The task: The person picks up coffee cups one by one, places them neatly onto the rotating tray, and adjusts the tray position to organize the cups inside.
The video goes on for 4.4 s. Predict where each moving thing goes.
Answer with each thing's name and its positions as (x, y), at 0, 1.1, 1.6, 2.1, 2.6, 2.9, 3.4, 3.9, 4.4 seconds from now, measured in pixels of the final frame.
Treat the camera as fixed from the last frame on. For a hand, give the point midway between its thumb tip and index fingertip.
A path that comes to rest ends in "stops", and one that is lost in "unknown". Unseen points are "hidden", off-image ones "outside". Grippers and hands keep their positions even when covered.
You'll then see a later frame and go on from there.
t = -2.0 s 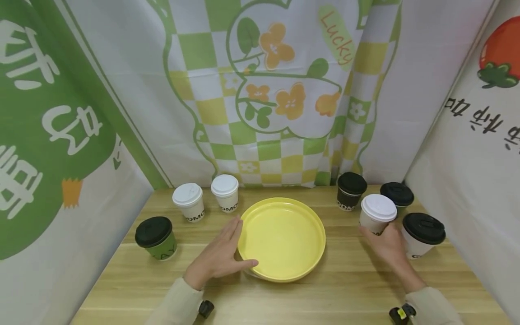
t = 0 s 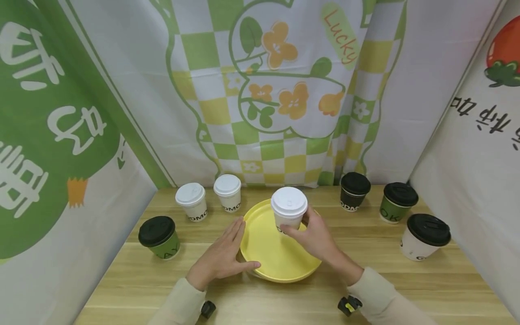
white cup with white lid: (288, 209) (255, 233) (256, 234) (256, 235) (256, 235) (256, 235) (256, 235) (256, 235) (254, 230)
right hand: (279, 213) (248, 236) (254, 238) (293, 221) (337, 215) (349, 206) (347, 194) stops

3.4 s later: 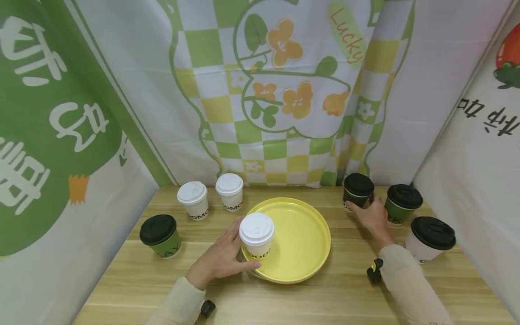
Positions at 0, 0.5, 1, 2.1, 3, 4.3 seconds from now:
white cup with white lid: (258, 236) (258, 236) (256, 230) (256, 222) (259, 214) (260, 209)
black cup with black lid: (357, 192) (357, 192) (356, 194) (349, 192) (302, 214) (258, 240)
left hand: (248, 237) (248, 237) (241, 234) (238, 235) (242, 243) (241, 241)
right hand: (350, 195) (348, 196) (348, 196) (338, 195) (292, 218) (253, 242)

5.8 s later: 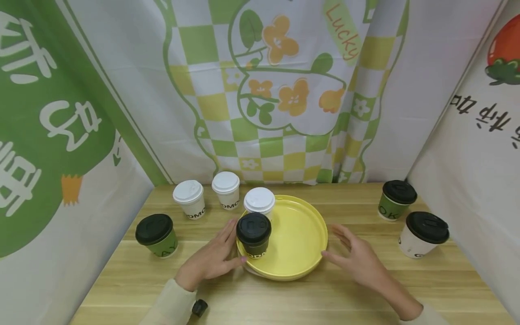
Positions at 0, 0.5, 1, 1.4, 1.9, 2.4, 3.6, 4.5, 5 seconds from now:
white cup with white lid: (260, 205) (267, 203) (270, 202) stops
black cup with black lid: (254, 235) (252, 227) (252, 224) stops
white cup with black lid: (422, 235) (422, 235) (422, 235) (423, 234) (413, 232) (376, 221) (282, 239) (270, 246) (269, 246)
right hand: (318, 235) (380, 255) (415, 242) (406, 236) (396, 233) (361, 224) (272, 242) (261, 249) (272, 246)

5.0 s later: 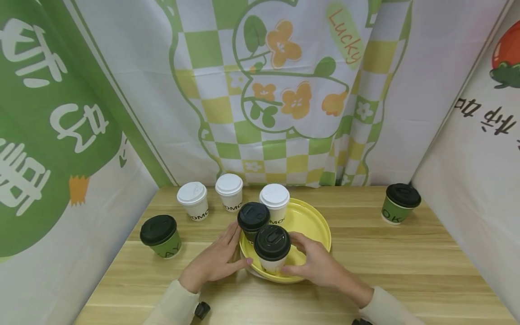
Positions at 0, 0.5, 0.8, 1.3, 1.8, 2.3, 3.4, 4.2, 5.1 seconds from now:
white cup with white lid: (275, 204) (275, 204) (275, 204) (280, 203) (292, 204) (297, 206) stops
black cup with black lid: (253, 221) (253, 221) (253, 221) (254, 213) (262, 205) (268, 204) stops
white cup with black lid: (272, 247) (270, 247) (270, 247) (266, 245) (258, 236) (256, 231) stops
green cup with black lid: (400, 204) (400, 204) (400, 204) (400, 204) (400, 204) (400, 204) (384, 206) (336, 215) (281, 249)
right hand: (275, 247) (321, 234) (354, 234) (386, 230) (395, 220) (391, 208) (371, 209) (324, 219) (273, 251)

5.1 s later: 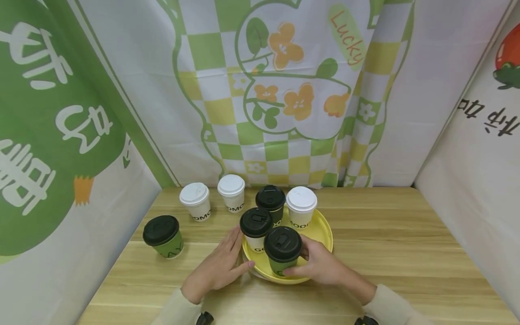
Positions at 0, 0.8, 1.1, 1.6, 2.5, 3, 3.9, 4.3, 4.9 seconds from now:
white cup with white lid: (301, 208) (301, 208) (301, 208) (301, 208) (304, 209) (308, 212) (316, 222) (317, 228) (316, 233)
black cup with black lid: (271, 204) (271, 204) (271, 204) (271, 204) (274, 203) (279, 203) (292, 204) (298, 205) (304, 204)
white cup with black lid: (256, 228) (256, 228) (256, 228) (256, 228) (256, 224) (257, 218) (265, 208) (270, 206) (275, 206)
green cup with black lid: (283, 250) (280, 252) (279, 252) (279, 252) (277, 250) (272, 248) (261, 239) (258, 233) (257, 227)
right hand: (275, 252) (270, 254) (286, 247) (317, 234) (315, 238) (310, 243) (315, 251) (317, 237) (312, 237)

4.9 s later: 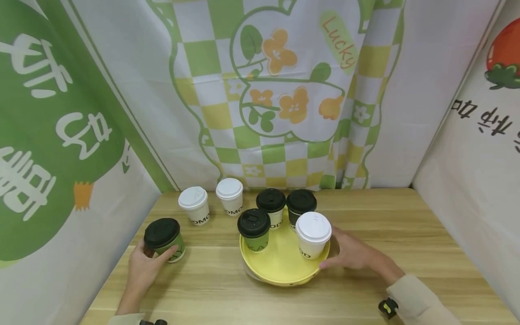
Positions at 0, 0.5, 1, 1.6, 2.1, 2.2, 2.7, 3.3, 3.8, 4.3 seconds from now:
white cup with white lid: (313, 235) (311, 242) (304, 248) (301, 250) stops
black cup with black lid: (301, 206) (308, 209) (313, 217) (314, 220) stops
white cup with black lid: (272, 208) (279, 206) (287, 206) stops
green cup with black lid: (254, 229) (256, 222) (259, 216) (260, 210) stops
green cup with black lid: (165, 239) (185, 237) (219, 235) (252, 237) (264, 239) (265, 239) (271, 240) (278, 234) (276, 234) (280, 230)
left hand: (164, 237) (183, 235) (216, 233) (246, 234) (259, 236) (260, 237) (265, 236) (272, 230) (272, 236) (275, 235)

